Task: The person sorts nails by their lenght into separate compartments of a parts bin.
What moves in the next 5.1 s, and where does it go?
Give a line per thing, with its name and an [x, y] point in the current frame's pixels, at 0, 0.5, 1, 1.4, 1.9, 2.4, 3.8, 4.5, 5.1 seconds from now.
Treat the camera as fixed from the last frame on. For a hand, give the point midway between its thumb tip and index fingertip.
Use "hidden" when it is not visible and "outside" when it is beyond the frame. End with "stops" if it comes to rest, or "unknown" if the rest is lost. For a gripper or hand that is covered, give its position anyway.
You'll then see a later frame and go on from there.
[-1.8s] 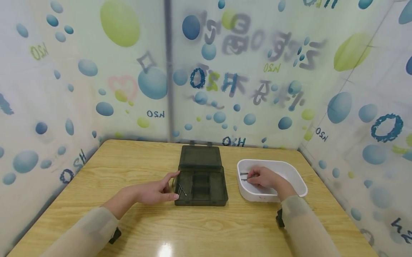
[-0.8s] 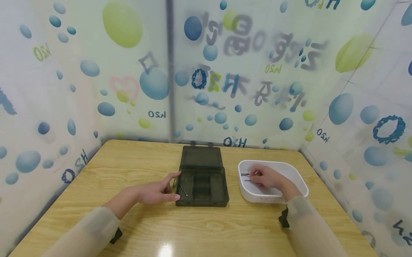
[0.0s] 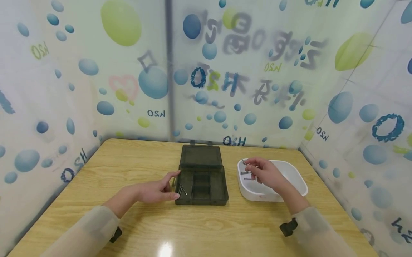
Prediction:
long silver nail: [245, 163] [221, 170] [197, 181] [192, 185] [192, 186] hidden hidden hidden hidden
right hand: [241, 166] [217, 171] [194, 179] [188, 181] [188, 181] [192, 180] [247, 180] stops

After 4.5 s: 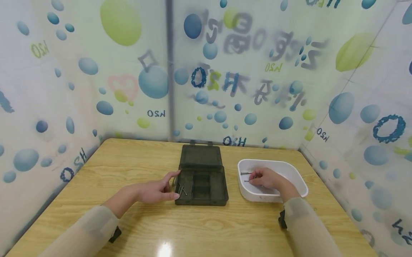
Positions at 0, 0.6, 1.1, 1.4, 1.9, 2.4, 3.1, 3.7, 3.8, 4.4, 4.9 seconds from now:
long silver nail: [248, 181] [248, 180] [251, 175] [247, 170] [229, 168] [204, 172] [187, 181] [185, 187] [185, 190] hidden hidden
right hand: [246, 182] [247, 182] [248, 176] [243, 171] [226, 168] [201, 173] [183, 180] [184, 181] [184, 181] [191, 178] [240, 166]

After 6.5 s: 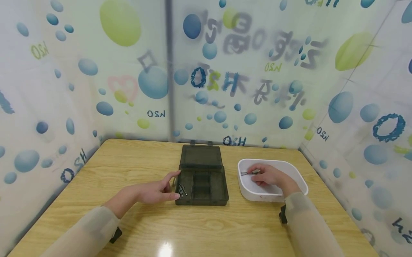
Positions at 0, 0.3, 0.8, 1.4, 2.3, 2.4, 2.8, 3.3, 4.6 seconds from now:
long silver nail: [247, 174] [248, 177] [249, 180] [249, 180] [249, 169] [247, 167] [240, 166] [222, 169] [193, 181]
right hand: [246, 177] [246, 178] [247, 181] [247, 181] [247, 171] [245, 169] [236, 167] [217, 169] [188, 178]

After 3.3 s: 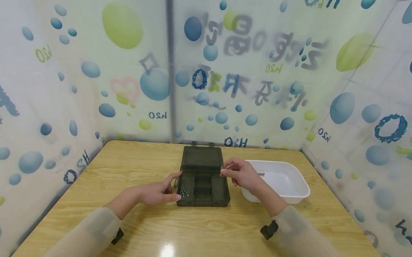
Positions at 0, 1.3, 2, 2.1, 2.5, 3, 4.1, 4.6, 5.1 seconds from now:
long silver nail: [223, 171] [194, 182] hidden hidden hidden hidden hidden hidden hidden
right hand: [219, 170] [190, 179] [192, 180] [197, 178] [233, 167] [258, 175] [258, 179] stops

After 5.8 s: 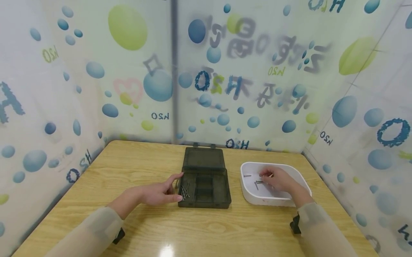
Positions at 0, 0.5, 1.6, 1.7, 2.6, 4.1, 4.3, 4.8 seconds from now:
short silver nail: [261, 176] [249, 172] [223, 181] [223, 181] hidden hidden hidden hidden
right hand: [257, 178] [245, 173] [220, 182] [219, 182] [232, 177] [260, 185] stops

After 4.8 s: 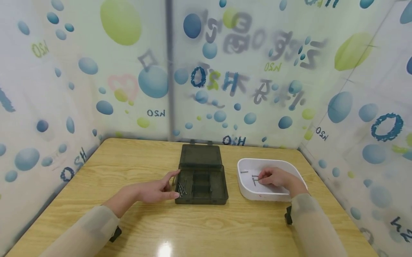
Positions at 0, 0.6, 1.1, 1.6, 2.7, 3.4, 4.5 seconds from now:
short silver nail: [257, 180] [259, 177] [257, 170] [247, 167] [224, 172] [217, 182] [212, 192]
right hand: [257, 182] [257, 179] [254, 171] [244, 168] [221, 173] [214, 183] [243, 171]

